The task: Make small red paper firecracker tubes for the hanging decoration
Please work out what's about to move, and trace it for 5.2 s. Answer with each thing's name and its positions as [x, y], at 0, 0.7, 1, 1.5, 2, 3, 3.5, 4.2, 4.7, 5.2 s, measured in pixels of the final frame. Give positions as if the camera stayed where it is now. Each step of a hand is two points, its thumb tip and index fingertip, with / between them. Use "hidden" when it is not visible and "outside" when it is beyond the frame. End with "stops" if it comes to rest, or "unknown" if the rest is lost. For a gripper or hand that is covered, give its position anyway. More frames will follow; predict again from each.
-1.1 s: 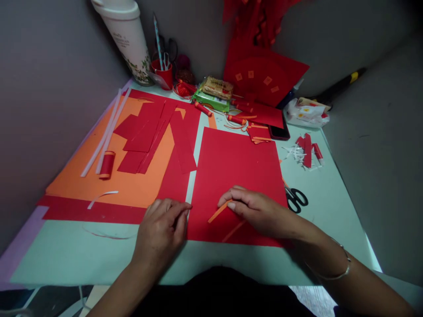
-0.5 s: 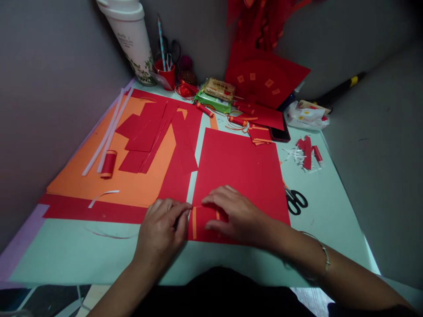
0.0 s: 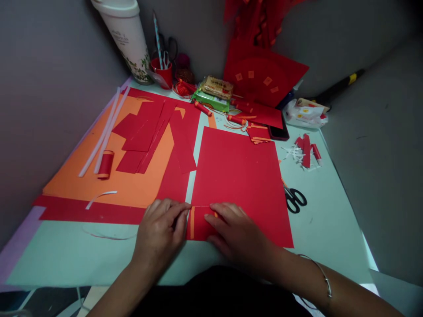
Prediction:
small red paper rectangle with orange edge strips: [204, 223] [203, 224] [202, 224] [202, 224] [202, 224] [259, 144] [247, 146] [203, 219] [202, 218] [200, 217]
left hand: [187, 210]/[191, 207] [188, 210]/[191, 206] [188, 210]/[191, 206] [187, 210]/[191, 206] [187, 211]/[191, 206] [201, 246]/[203, 218] [201, 240]/[203, 224] [195, 233]/[191, 233] [192, 230]/[187, 226] [197, 231]/[189, 221]
right hand: [211, 237]/[206, 220] [205, 240]/[203, 225] [203, 241]/[201, 224] [202, 241]/[201, 225] [202, 243]/[201, 225] [261, 146]/[252, 137] [256, 154]/[248, 148] [212, 242]/[201, 232] [211, 239]/[199, 233] [208, 243]/[197, 231]

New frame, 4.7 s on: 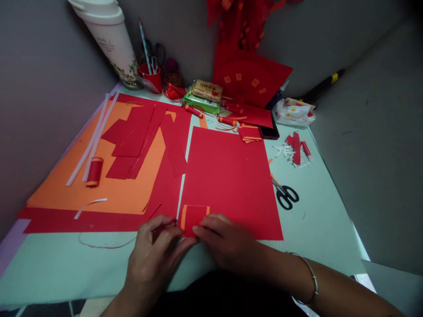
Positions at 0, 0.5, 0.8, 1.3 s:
left hand: [186, 234]/[180, 231] [190, 234]/[181, 225] [189, 236]/[181, 226] [178, 232]/[181, 228]

